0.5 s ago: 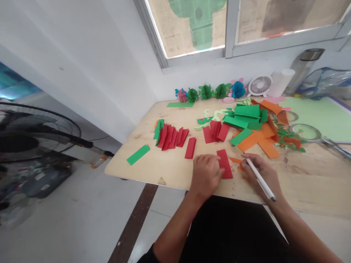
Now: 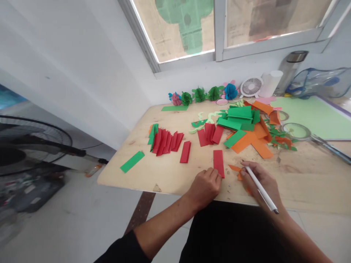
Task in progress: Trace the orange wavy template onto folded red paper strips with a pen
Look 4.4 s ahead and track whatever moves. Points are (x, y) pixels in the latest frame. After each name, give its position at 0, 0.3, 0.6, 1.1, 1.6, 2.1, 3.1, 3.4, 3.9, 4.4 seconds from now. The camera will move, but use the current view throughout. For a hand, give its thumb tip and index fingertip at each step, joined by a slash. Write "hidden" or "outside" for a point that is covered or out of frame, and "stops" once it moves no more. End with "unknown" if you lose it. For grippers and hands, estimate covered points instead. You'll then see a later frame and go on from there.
white pen: (261, 189) (262, 190) (261, 192) (258, 192) (258, 193) (259, 191) (246, 182) (248, 183) stops
orange wavy paper template: (240, 175) (240, 175) (239, 175) (237, 173) (238, 174) (239, 174) (228, 172) (229, 172) (232, 174) (231, 175)
folded red paper strip: (219, 164) (194, 154) (181, 151) (178, 142) (177, 148) stops
folded red paper strip: (185, 152) (185, 152) (185, 152) (184, 143) stops
folded red paper strip: (202, 138) (202, 138) (202, 138) (202, 138) (202, 136) (212, 163) stops
left hand: (218, 178)/(218, 180) (182, 157)/(186, 155) (175, 160)/(178, 155) (184, 152)/(190, 149) (201, 147)/(201, 148) (204, 171)/(207, 170) (213, 178)/(215, 180) (213, 177)/(215, 180) (213, 178)/(215, 179) (212, 175)/(214, 182)
right hand: (241, 171)/(241, 166) (241, 171)/(242, 166) (241, 171)/(241, 167) (239, 172)/(240, 168) (240, 173)/(239, 169) (240, 173)/(240, 168) (228, 167)/(229, 162) (230, 167)/(231, 163) (232, 167)/(232, 163) (234, 169)/(233, 164)

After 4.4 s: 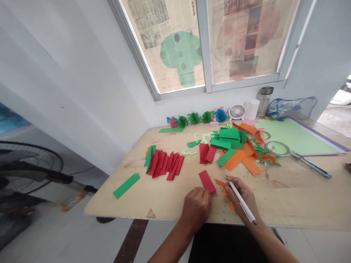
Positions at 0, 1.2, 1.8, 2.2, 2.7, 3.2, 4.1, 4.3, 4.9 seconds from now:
white pen: (241, 202) (230, 201) (225, 201) (221, 198) (223, 200) (224, 201) (226, 205) stops
orange wavy paper template: (224, 192) (216, 190) (215, 188) (213, 187) (213, 188) (213, 188) stops
folded red paper strip: (207, 182) (214, 192) (213, 190) stops
left hand: (207, 194)/(209, 201) (209, 197)/(210, 189) (212, 198)/(210, 187) (211, 197)/(211, 187) (211, 196)/(211, 189) (211, 196)/(211, 188) (211, 196)/(212, 193) stops
right hand: (226, 185)/(225, 181) (221, 189)/(219, 182) (220, 191)/(215, 182) (218, 191)/(209, 179) (219, 192)/(209, 182) (218, 193)/(210, 184) (221, 194)/(212, 188) stops

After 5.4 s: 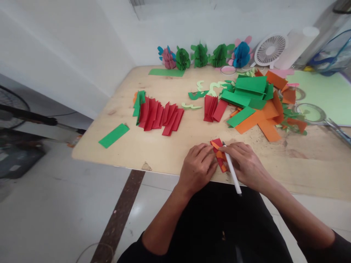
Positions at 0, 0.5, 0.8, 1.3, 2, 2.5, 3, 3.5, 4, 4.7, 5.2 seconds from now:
white pen: (233, 171) (232, 171) (232, 171) (233, 172) (232, 172) (238, 177) (240, 182) stops
right hand: (227, 161)/(218, 151) (227, 160)/(219, 152) (228, 160)/(218, 150) (228, 160)/(219, 151) (228, 161)/(218, 151) (234, 165)/(223, 154) (237, 166)/(224, 158) (235, 166)/(224, 158) (233, 167)/(224, 159) stops

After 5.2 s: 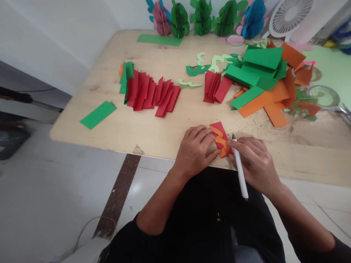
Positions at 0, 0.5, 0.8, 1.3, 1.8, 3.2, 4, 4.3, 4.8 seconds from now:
white pen: (240, 170) (239, 174) (238, 176) stops
left hand: (220, 149)/(216, 141) (220, 150)/(216, 141) (220, 150)/(216, 141) (216, 152)/(216, 142) (215, 153)/(216, 144) (210, 156)/(216, 143) (210, 156)/(217, 143) (210, 156)/(217, 143) (218, 154)/(218, 141)
right hand: (233, 154)/(226, 146) (231, 156)/(222, 151) stops

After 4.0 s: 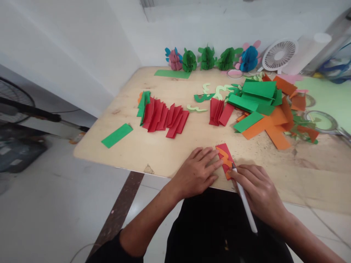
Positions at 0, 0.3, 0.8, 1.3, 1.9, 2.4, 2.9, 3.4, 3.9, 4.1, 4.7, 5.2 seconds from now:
left hand: (217, 177)/(222, 163) (217, 177)/(222, 164) (224, 175)/(224, 162) (225, 174)/(224, 161) (226, 174)/(225, 161) (224, 174)/(224, 158) (224, 173)/(224, 158) (224, 173)/(224, 158) (224, 173)/(222, 158) (223, 171)/(222, 157) (222, 165)/(223, 158) (222, 165)/(222, 158)

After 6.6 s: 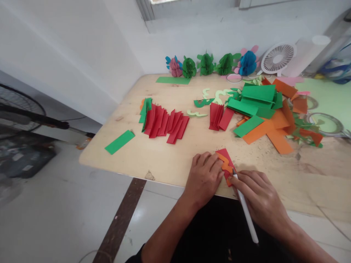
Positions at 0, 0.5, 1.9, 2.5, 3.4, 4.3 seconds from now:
left hand: (223, 171)/(223, 163) (223, 171)/(222, 164) (212, 155)/(218, 154) (213, 152)/(216, 155) stops

